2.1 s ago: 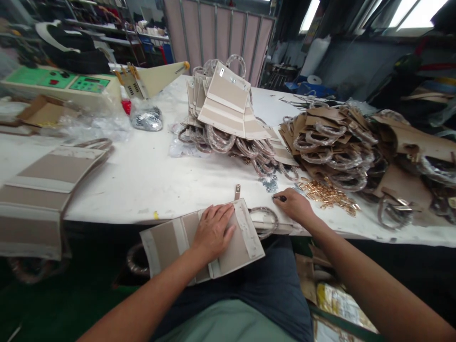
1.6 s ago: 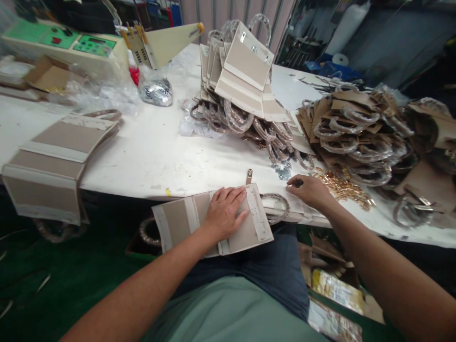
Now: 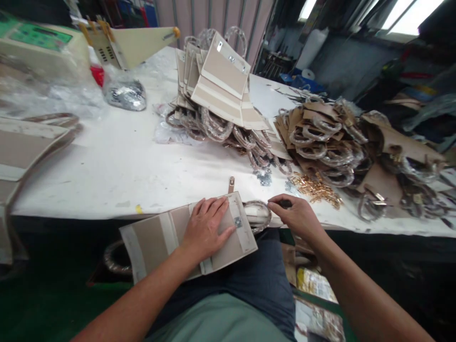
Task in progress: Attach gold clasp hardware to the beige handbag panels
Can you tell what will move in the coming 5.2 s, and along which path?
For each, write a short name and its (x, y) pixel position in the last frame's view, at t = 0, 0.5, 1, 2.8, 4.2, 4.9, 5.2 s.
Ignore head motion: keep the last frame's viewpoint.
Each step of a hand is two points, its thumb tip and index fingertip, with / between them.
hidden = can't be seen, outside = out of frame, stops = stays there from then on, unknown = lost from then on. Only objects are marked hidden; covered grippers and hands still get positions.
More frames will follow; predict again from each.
beige and brown handbag panel with handles: (189, 240) (189, 238) (192, 241) (199, 245) hidden (205, 247) (205, 242)
dark-handled metal pressing tool: (285, 203) (306, 194) (271, 193) (253, 192) (239, 189) (232, 196) (239, 187)
narrow silver backing plate: hidden hidden (255, 196) hidden hidden (233, 204) (233, 204)
left hand: (233, 226)/(232, 201) (231, 224)/(231, 200) (232, 226)/(229, 202) (228, 207)/(229, 206) unknown
right hand: (270, 203)/(269, 204) (299, 196)/(297, 196) (262, 198)/(258, 199) (261, 162)/(266, 179) (222, 181)/(235, 202) (235, 175)/(245, 197) (244, 173)/(249, 194)

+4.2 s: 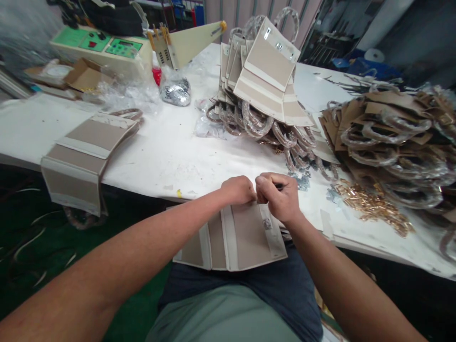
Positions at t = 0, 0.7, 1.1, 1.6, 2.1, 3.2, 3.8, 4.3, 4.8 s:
beige and brown handbag panel with handles: hidden (231, 237) (231, 233) (227, 235) (222, 238) (227, 227) stops
dark-handled metal pressing tool: (276, 187) (268, 194) (277, 185) (278, 187) (280, 189) (293, 212) (284, 215) (284, 218) (287, 213)
right hand: (260, 177)/(269, 200) (275, 173)/(282, 198) (285, 171)/(287, 195) unknown

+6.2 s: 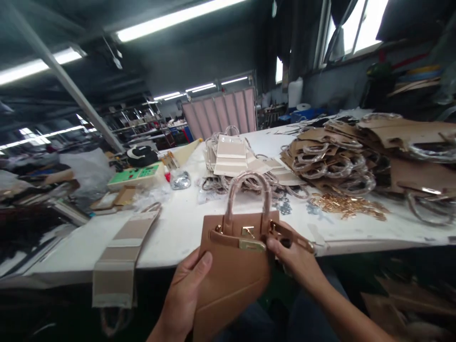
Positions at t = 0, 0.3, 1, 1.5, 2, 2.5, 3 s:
beige and brown handbag panel with handles: (234, 266) (242, 252) (256, 242) (264, 254) (261, 248) (264, 252) (263, 251)
dark-handled metal pressing tool: hidden (295, 241) (299, 251) (300, 255) (301, 249) (269, 210) (251, 215)
left hand: (210, 251)/(217, 238) (214, 236)/(216, 222) (234, 220)/(230, 214) (242, 232)/(242, 242) (244, 237)/(243, 233) (248, 235)/(245, 231) (248, 235)/(246, 232)
right hand: (267, 237)/(266, 227) (285, 204)/(285, 229) (280, 202)/(285, 220) (277, 222)/(287, 235) (275, 222)/(286, 235) (263, 185)/(268, 194) (240, 192)/(247, 200)

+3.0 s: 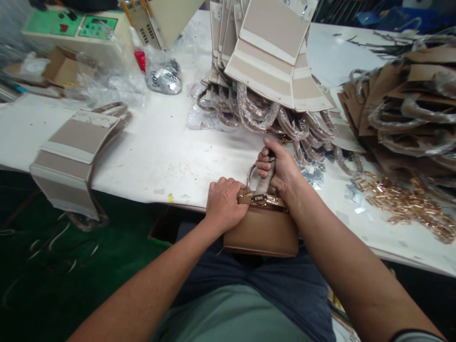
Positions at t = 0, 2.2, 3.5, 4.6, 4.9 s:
beige and brown handbag panel with handles: (261, 226) (295, 281) (315, 281) (334, 264) (331, 265)
dark-handled metal pressing tool: (265, 179) hidden (297, 204) (283, 228) (279, 214)
square silver backing plate: hidden hidden (263, 247) (268, 228) (268, 229)
narrow silver backing plate: hidden hidden (252, 273) (262, 255) (262, 258)
left hand: (246, 198)/(244, 194) outside/(284, 240) (261, 259)/(263, 246) (270, 234)/(267, 232) (269, 236)/(267, 236)
right hand: (262, 134)/(268, 153) (269, 296)/(302, 250) (279, 224)/(271, 220) (304, 207)/(308, 235) (253, 201)/(268, 227)

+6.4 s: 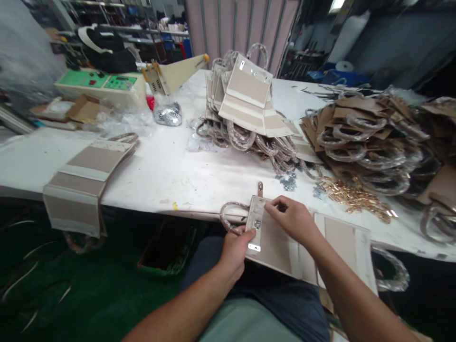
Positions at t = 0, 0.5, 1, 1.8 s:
beige and brown handbag panel with handles: (308, 249) (295, 234) (286, 223) (304, 242)

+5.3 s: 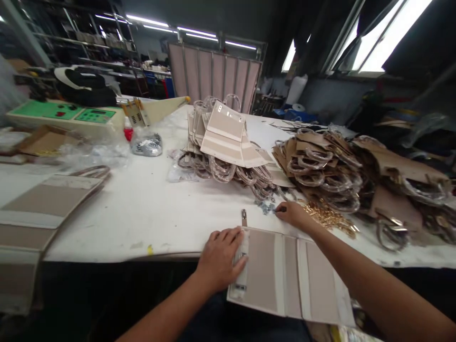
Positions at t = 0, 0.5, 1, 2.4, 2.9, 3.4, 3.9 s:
beige and brown handbag panel with handles: (286, 276) (278, 269) (269, 263) hidden hidden (270, 278) (292, 279)
dark-handled metal pressing tool: (281, 209) (277, 210) (272, 211) hidden hidden (247, 237) (251, 235)
narrow silver backing plate: (240, 287) (240, 287) (240, 287) hidden hidden (234, 298) (239, 290)

